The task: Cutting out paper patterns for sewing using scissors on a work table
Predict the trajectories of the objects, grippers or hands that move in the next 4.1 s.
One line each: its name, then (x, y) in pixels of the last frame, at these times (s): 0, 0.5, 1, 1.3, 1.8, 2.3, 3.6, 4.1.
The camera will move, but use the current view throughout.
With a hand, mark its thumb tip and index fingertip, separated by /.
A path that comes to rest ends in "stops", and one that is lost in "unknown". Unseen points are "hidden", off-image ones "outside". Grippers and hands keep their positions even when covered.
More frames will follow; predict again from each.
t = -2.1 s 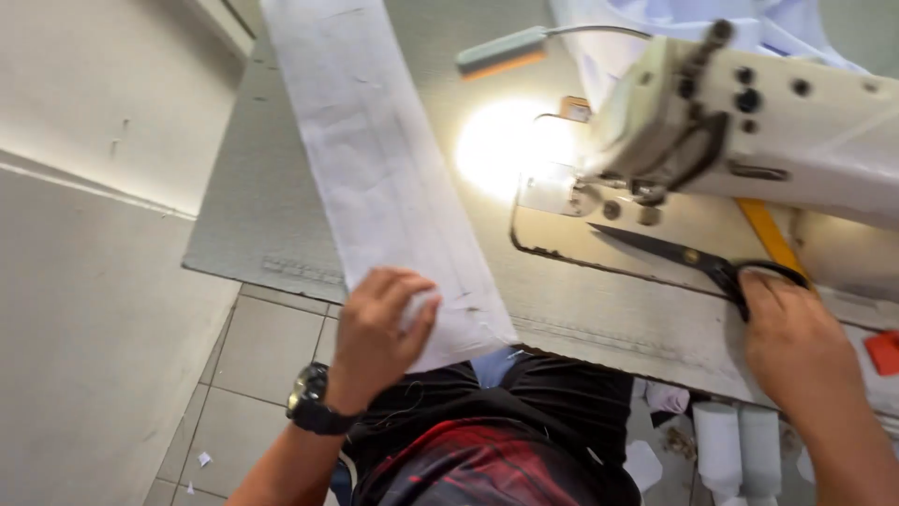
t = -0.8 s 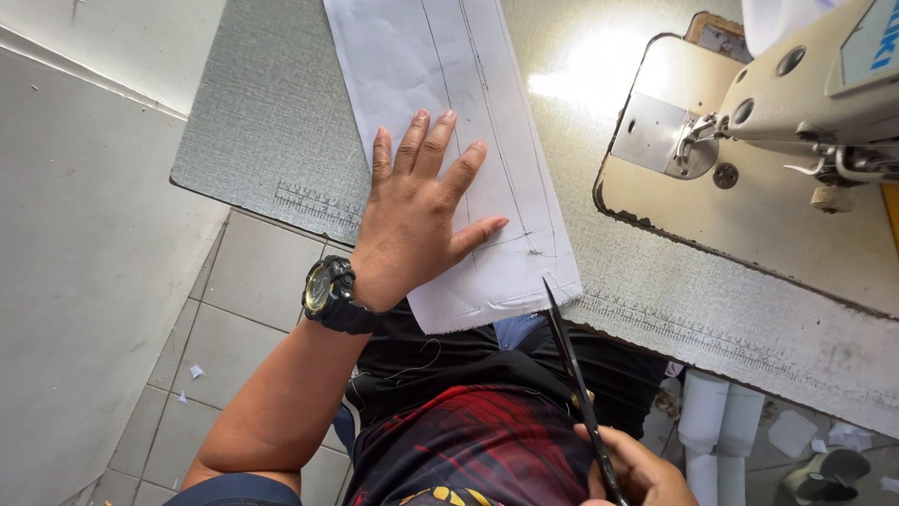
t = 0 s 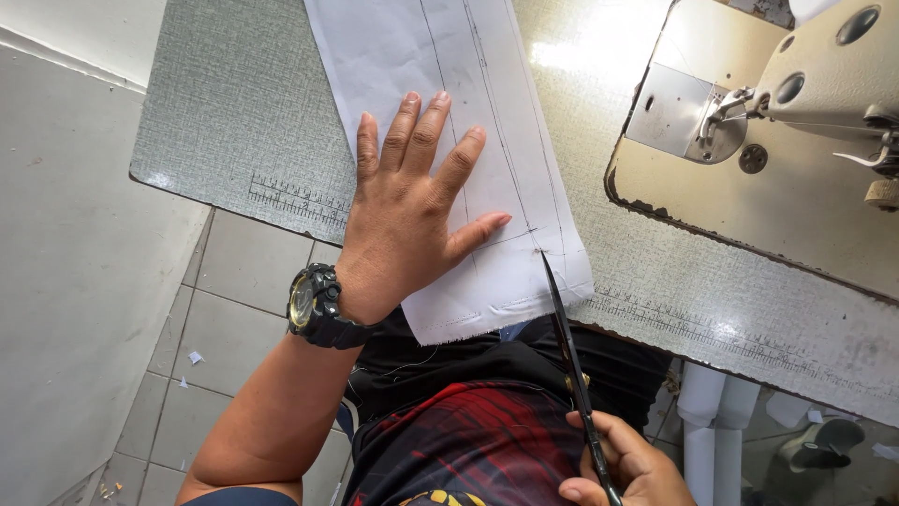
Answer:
black tailor scissors: (579, 384) (579, 379) (582, 377) (580, 371) (577, 368) (577, 364) (571, 349) (570, 357)
long white pattern sheet with drawn lines: (438, 134) (447, 151) (449, 158) (454, 173) (458, 182) (459, 193) (459, 204) (469, 211)
left hand: (508, 218)/(477, 137) (513, 239)/(485, 156) (515, 247)/(488, 165) (514, 245)/(498, 182) (509, 247)/(503, 198) (502, 244)/(499, 200) (486, 232)/(485, 181) (480, 180)/(477, 125)
right hand: (563, 489)/(568, 417) (563, 479)/(566, 420) (565, 474)/(573, 423) (562, 464)/(568, 416) (559, 459)/(566, 416) (557, 453)/(565, 411) (547, 438)/(555, 390) (548, 447)/(558, 406)

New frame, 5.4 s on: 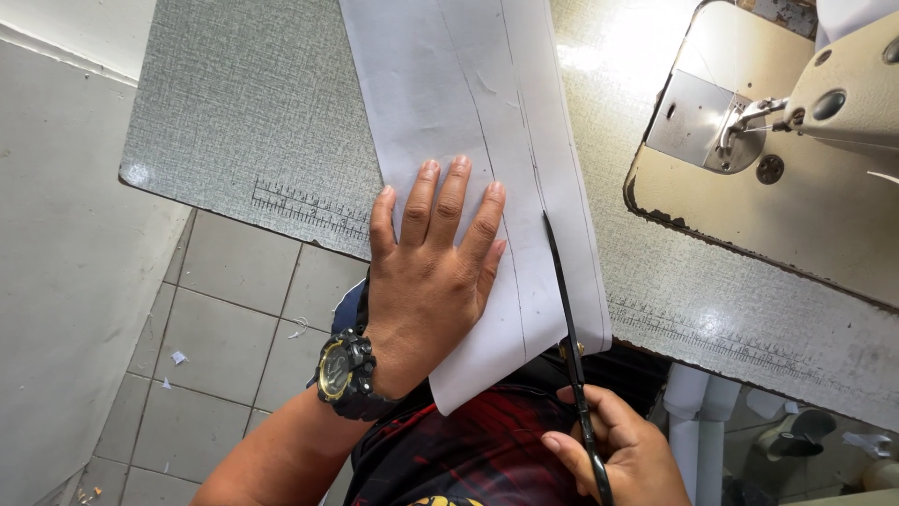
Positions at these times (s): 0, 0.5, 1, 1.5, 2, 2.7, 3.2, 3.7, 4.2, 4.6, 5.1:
black tailor scissors: (573, 349) (575, 336) (577, 320) (576, 305) (569, 279) (559, 263) (556, 251) (555, 206) (552, 164) (548, 120) outside
long white pattern sheet with drawn lines: (480, 246) (490, 273) (495, 277) (500, 281) (497, 280) (479, 284) (472, 290) (474, 290) (476, 288) (472, 297) (356, 59)
narrow white paper strip: hidden hidden hidden hidden hidden hidden hidden hidden hidden (576, 135) outside
left hand: (499, 239)/(498, 189) (503, 255)/(503, 206) (508, 266)/(509, 218) (509, 271)/(511, 222) (509, 272)/(512, 222) (495, 233)/(497, 194) (495, 242)/(497, 203) (494, 245)/(497, 206) (497, 247)/(498, 210) (495, 250)/(495, 211) (375, 73)/(370, 10)
right hand: (547, 441)/(557, 395) (545, 425)/(557, 378) (544, 409)/(555, 363) (545, 394)/(560, 349) (541, 369)/(547, 332) (531, 354)/(538, 329) (528, 345)/(537, 321) (525, 301)/(533, 280) (522, 255)/(533, 241) (522, 207)/(533, 208) (556, 89)/(604, 50)

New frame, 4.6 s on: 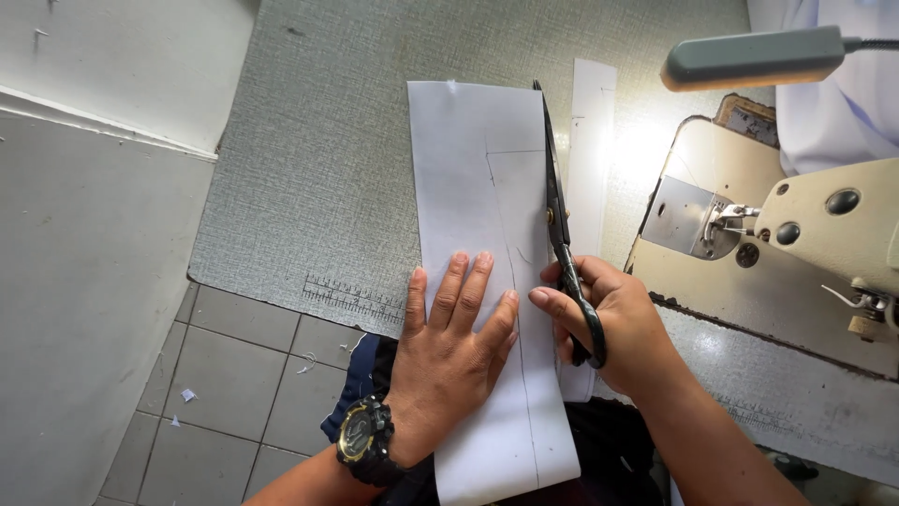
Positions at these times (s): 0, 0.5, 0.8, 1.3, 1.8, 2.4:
black tailor scissors: (556, 216) (587, 76) (620, 300) (576, 405) (554, 379) (553, 376)
long white pattern sheet with drawn lines: (494, 372) (393, 172) (370, 171) (372, 258) (382, 276) (382, 275)
narrow white paper strip: (583, 246) (663, 139) (658, 195) stops
left hand: (513, 330)/(512, 296) (409, 182)/(407, 135) (428, 230)/(397, 196) (449, 276)/(389, 207) (458, 304)/(395, 241) (459, 303)/(394, 243)
right hand: (535, 292)/(544, 289) (563, 194)/(602, 163) (601, 391)/(618, 343) outside/(574, 459) (541, 469)/(543, 421) (535, 468)/(541, 418)

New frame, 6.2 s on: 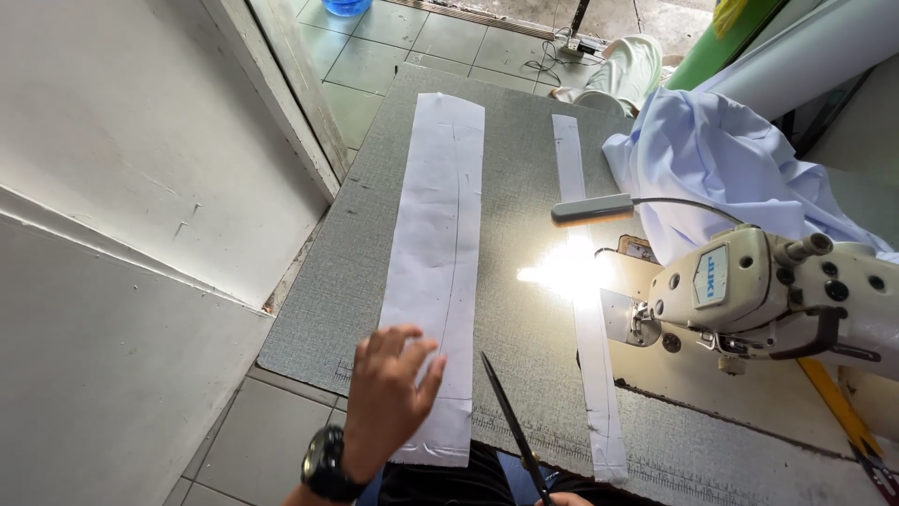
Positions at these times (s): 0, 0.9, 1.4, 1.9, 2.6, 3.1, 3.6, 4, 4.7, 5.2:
black tailor scissors: hidden hidden hidden (569, 482) (561, 468) (558, 454) (555, 452) (554, 451) (557, 453) (531, 443)
long white pattern sheet with drawn lines: (437, 260) (464, 239) (466, 237) (480, 244) (476, 271) stops
left hand: (444, 362)/(435, 346) (442, 383)/(431, 346) (437, 380)/(432, 351) (430, 386)/(417, 336) (418, 401)/(413, 340) stops

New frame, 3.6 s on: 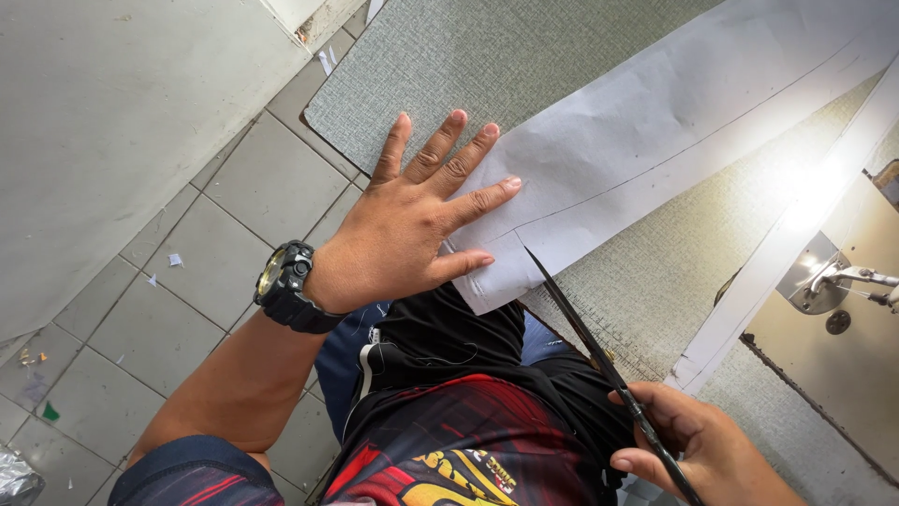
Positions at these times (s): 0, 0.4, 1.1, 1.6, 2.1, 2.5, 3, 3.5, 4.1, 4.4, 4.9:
black tailor scissors: (601, 358) (603, 358) (600, 358) (585, 344) (587, 349) (600, 409) (628, 436) (634, 443) (653, 453) (610, 458) (602, 464)
long white pattern sheet with drawn lines: (660, 124) (661, 123) (662, 122) (666, 125) (680, 129) (528, 129) (548, 158) (556, 171) (547, 178) (536, 166) (555, 173)
left hand: (490, 261)/(518, 184) (490, 261)/(518, 183) (491, 260)/(517, 184) (491, 261)/(518, 184) (522, 200)/(552, 177) (526, 379)/(559, 242) (582, 359)/(580, 311) (608, 361)/(639, 345) (601, 452)/(643, 351) (640, 468)/(607, 357) (593, 397)/(583, 361)
right hand: (616, 456)/(607, 403) (616, 457)/(606, 401) (611, 454)/(609, 410) (593, 437)/(587, 403) (596, 441)/(595, 403) (595, 501)/(587, 460) outside/(606, 477) outside/(607, 479) outside/(621, 481) outside/(601, 480) outside/(591, 504)

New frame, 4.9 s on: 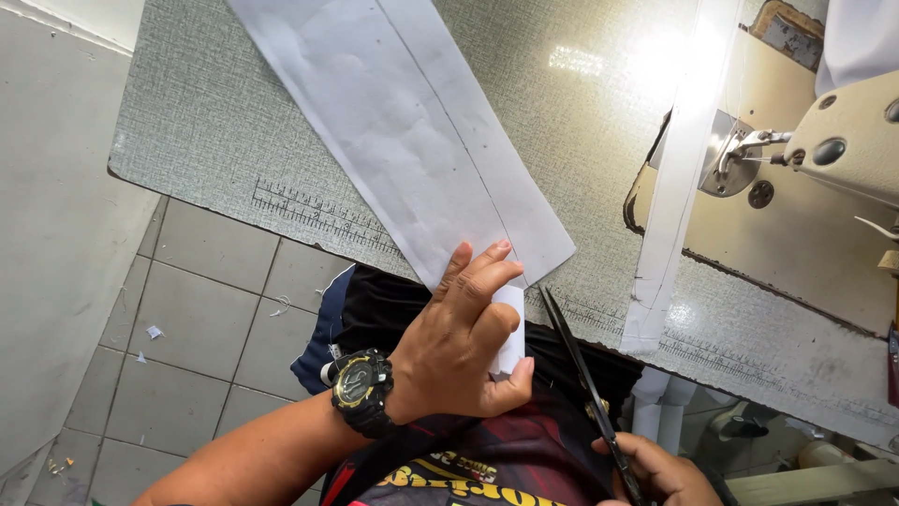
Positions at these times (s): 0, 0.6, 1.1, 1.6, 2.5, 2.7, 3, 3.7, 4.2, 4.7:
black tailor scissors: (594, 405) (565, 379) (563, 380) (566, 380) (562, 365) (561, 363) (564, 370) (561, 360) (557, 351) (553, 346)
long white pattern sheet with drawn lines: (414, 141) (416, 143) (424, 149) (423, 150) (423, 147) (421, 147) (419, 152) (439, 166) (442, 175) (445, 182)
left hand: (527, 359)/(504, 327) (485, 341)/(501, 327) (490, 339)/(503, 323) (489, 341)/(500, 322) (482, 343)/(497, 326) (483, 344)/(498, 323) (465, 305)/(475, 214) (467, 323)/(485, 235) (468, 341)/(490, 255) (468, 354)/(492, 268)
right hand: outside/(593, 446) (552, 472)/(555, 419) (551, 471)/(552, 418) (549, 471)/(554, 417) (543, 455)/(553, 408) (543, 453)/(555, 411) (548, 457)/(560, 416) (544, 449)/(554, 404) (538, 442)/(547, 396) (535, 436)/(542, 395)

